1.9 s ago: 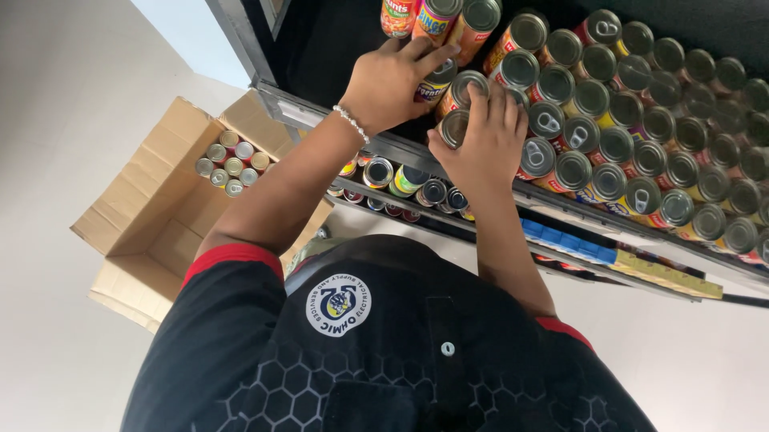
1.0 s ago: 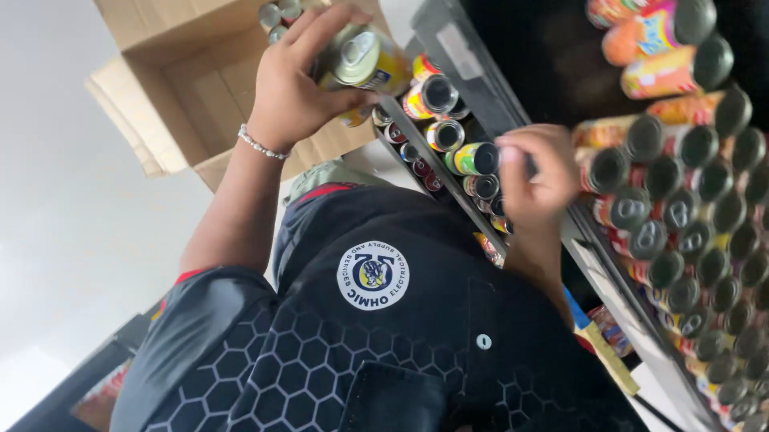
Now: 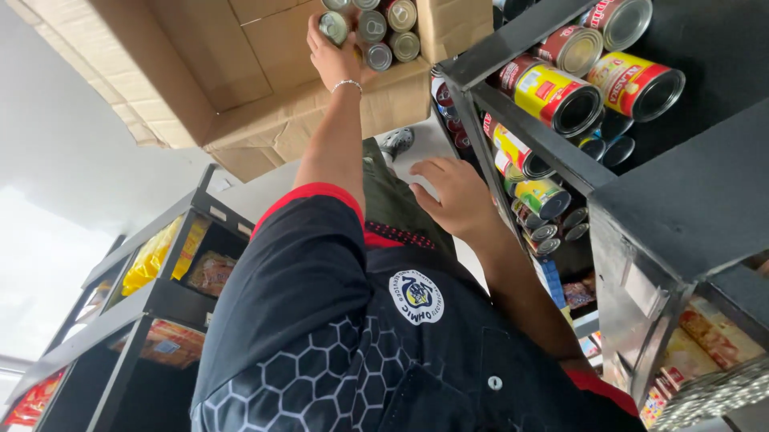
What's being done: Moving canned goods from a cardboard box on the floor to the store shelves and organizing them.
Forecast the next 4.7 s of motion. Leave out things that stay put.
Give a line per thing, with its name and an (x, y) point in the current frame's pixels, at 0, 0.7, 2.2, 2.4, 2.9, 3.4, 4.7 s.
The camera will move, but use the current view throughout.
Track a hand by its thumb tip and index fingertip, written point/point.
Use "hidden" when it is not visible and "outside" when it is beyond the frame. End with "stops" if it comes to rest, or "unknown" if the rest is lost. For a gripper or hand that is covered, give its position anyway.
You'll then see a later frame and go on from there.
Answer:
short yellow Argentina pull-tab can: (335, 28) (361, 35) stops
short yellow pull-tab can: (361, 95) (369, 66) stops
orange Mega sardine can: hidden hidden outside outside outside outside (330, 30)
orange sardine can: hidden hidden (727, 400) (726, 396) (727, 428) outside hidden
left hand: (350, 39)/(318, 13) (346, 46)/(336, 45) (674, 398)/outside (691, 396)/outside (727, 379)/outside outside (349, 54)/(335, 20)
right hand: (413, 188)/(413, 174) (421, 218)/(422, 201) (719, 406)/(757, 412) (720, 408)/(759, 413) (721, 410)/(753, 410) outside (385, 177)/(385, 154)

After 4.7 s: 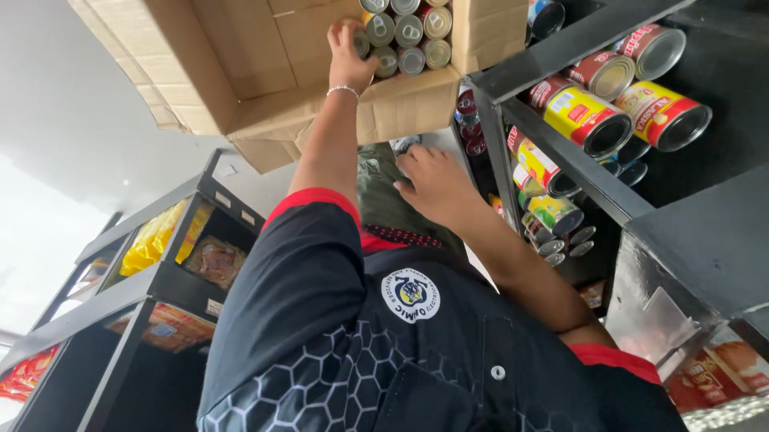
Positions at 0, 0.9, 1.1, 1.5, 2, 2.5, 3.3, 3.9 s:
orange Mega sardine can: (354, 38) (370, 63) stops
pink and orange Bingo can: outside outside outside outside outside outside (305, 21) hidden
red Hunt's beans can: outside outside outside outside (698, 394) outside hidden hidden
left hand: (370, 63)/(359, 29) (536, 314)/(546, 307) (637, 415)/(651, 414) outside outside outside (325, 12)/(301, 12) (362, 6)/outside
right hand: (399, 190)/(401, 168) (593, 367)/(601, 371) outside (703, 398)/(730, 408) (696, 392)/(711, 396) outside (443, 206)/(445, 199) (439, 190)/(442, 181)

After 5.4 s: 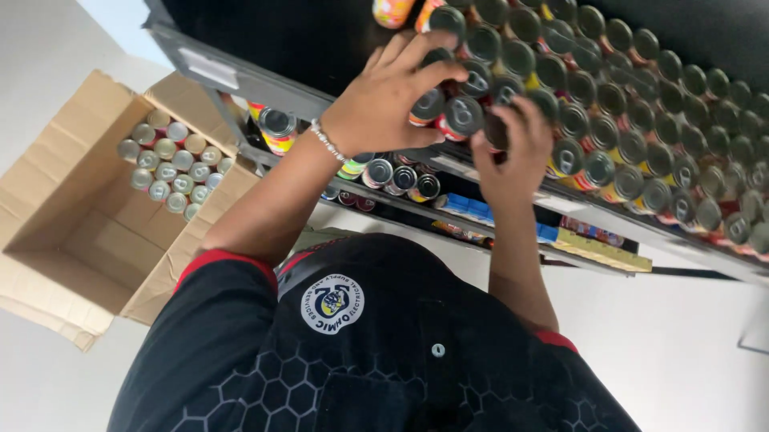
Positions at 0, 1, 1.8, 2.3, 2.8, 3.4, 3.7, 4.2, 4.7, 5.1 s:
red and cream can: (435, 66) (433, 73) (408, 56) (410, 62) (401, 49) (39, 157) (31, 225) (123, 216) (143, 217) (151, 215)
small red pull-tab can: (427, 106) (412, 94) (394, 96) (395, 101) (390, 92) (128, 182) (105, 233) (115, 223) (123, 215) (123, 215)
red pull-tab can: (460, 118) (447, 116) (436, 77) (436, 74) (431, 76) (189, 136) (80, 187) (75, 185) (94, 188) (119, 192)
left hand: (438, 138)/(461, 81) (416, 122)/(437, 77) (406, 111)/(415, 64) (407, 109)/(414, 63) (402, 102)/(398, 56) (138, 194)/(96, 156) (100, 222)/(71, 214) (174, 228)/(160, 214) (174, 226)/(151, 216) (177, 217)/(166, 213)
right hand: (479, 135)/(495, 114) (421, 133)/(460, 67) (421, 124)/(418, 65) (427, 99)/(446, 42) (419, 104)/(441, 47) (216, 155)/(170, 94) (109, 202)/(52, 163) (89, 198)/(64, 173) (108, 201)/(81, 179) (132, 204)/(108, 184)

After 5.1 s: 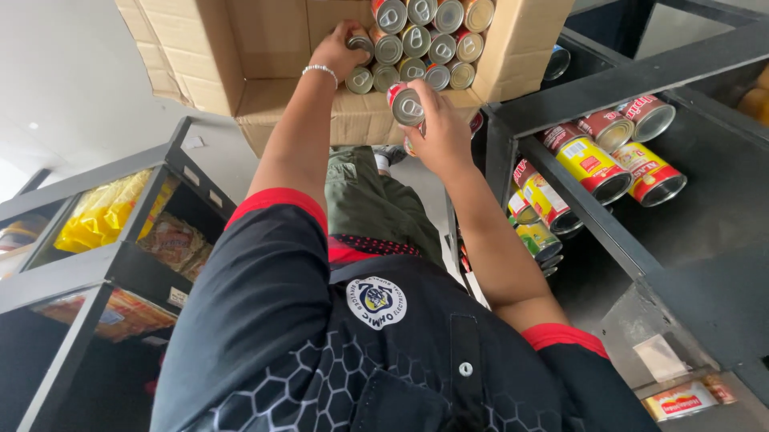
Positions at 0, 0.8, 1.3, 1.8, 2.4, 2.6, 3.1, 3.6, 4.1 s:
red pull-tab can: (407, 104) (411, 74) (408, 65) hidden hidden hidden hidden hidden hidden
white and orange sardine can: (686, 427) (686, 427) (686, 427) (686, 427) (686, 427) (686, 427) (686, 427) (686, 427) (678, 400)
left hand: (366, 57)/(357, 23) (369, 34)/(362, 6) (407, 44)/(396, 31) unknown
right hand: (401, 128)/(411, 85) (395, 76)/(406, 47) (426, 43)/(419, 37) (407, 77)/(390, 74) (466, 160)/(451, 152) (507, 212)/(492, 209) (572, 405)/(566, 395) outside (585, 412)/outside

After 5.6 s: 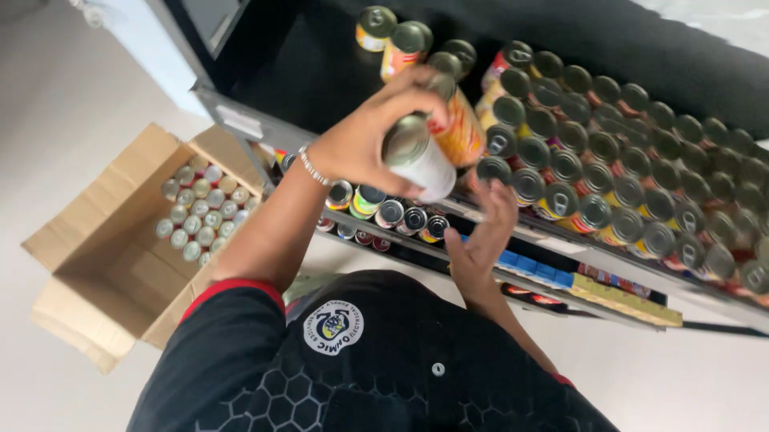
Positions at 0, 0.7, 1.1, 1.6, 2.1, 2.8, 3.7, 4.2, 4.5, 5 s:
white and orange sardine can: (418, 158) (192, 225) (113, 234) (96, 189) (139, 195) (141, 198) hidden hidden hidden hidden
orange and yellow sardine can: (454, 120) (196, 190) (105, 215) (120, 213) (128, 211) (139, 215) stops
white and orange sardine can: (430, 101) (430, 101) (430, 101) (430, 101) (430, 101) (430, 101) (430, 101) (421, 74) (411, 112) (409, 210)
orange Mega sardine can: (443, 64) (443, 64) (443, 64) (443, 64) (443, 64) (443, 64) (443, 64) (438, 63) (435, 62) (424, 165)
left hand: (417, 192)/(442, 120) (200, 244)/(136, 190) (102, 216)/(87, 217) (121, 201)/(98, 179) (148, 209)/(148, 189) (193, 233)/(197, 227) (389, 146)/(398, 91) (440, 71)/(450, 39) (441, 88)/(448, 47) (437, 186)/(446, 137)
right hand: (453, 224)/(489, 189) (245, 167)/(211, 188) (128, 195)/(131, 199) (143, 194)/(148, 206) (159, 243)/(169, 248) (140, 223)/(145, 218) (422, 167)/(417, 163) (438, 190)/(435, 185) (426, 198)/(425, 183) (426, 178)/(418, 150)

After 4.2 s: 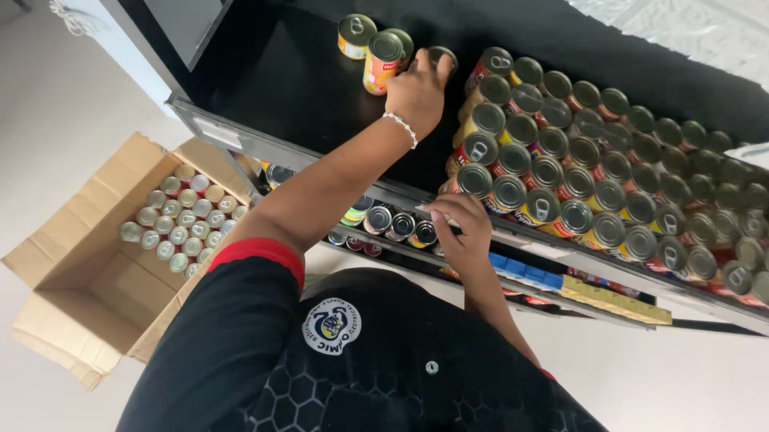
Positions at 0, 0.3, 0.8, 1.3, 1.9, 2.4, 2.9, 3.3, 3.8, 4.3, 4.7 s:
white and orange sardine can: (415, 90) (406, 131) (405, 234) (403, 266) (407, 263) (349, 258) (192, 268) (136, 274) (134, 267) (135, 286) (182, 276)
orange Mega sardine can: (426, 83) (428, 82) (421, 193) (424, 209) (426, 222) (346, 214) (180, 229) (134, 238) (132, 239) (157, 220) (163, 254)
yellow-orange Mega sardine can: (382, 62) (382, 62) (382, 62) (382, 62) (380, 55) (160, 206) (139, 300) (186, 288) (171, 286) stops
left hand: (434, 88)/(443, 56) (435, 107)/(442, 68) (434, 214)/(442, 166) (469, 214)/(440, 193) (392, 92)/(394, 60) (191, 216)/(152, 175) (160, 299)/(134, 299) (195, 296)/(187, 285) (36, 268)/(93, 250) (133, 284)/(122, 287) (178, 275)/(167, 275)
right hand: (434, 211)/(431, 207) (423, 220)/(422, 205) (423, 202)/(414, 171) (384, 247)/(391, 205) (415, 217)/(385, 224) (339, 196)/(307, 215) (171, 215)/(152, 251) (134, 222)/(116, 255) (127, 216)/(119, 237) (155, 198)/(159, 210) (165, 232)/(170, 243)

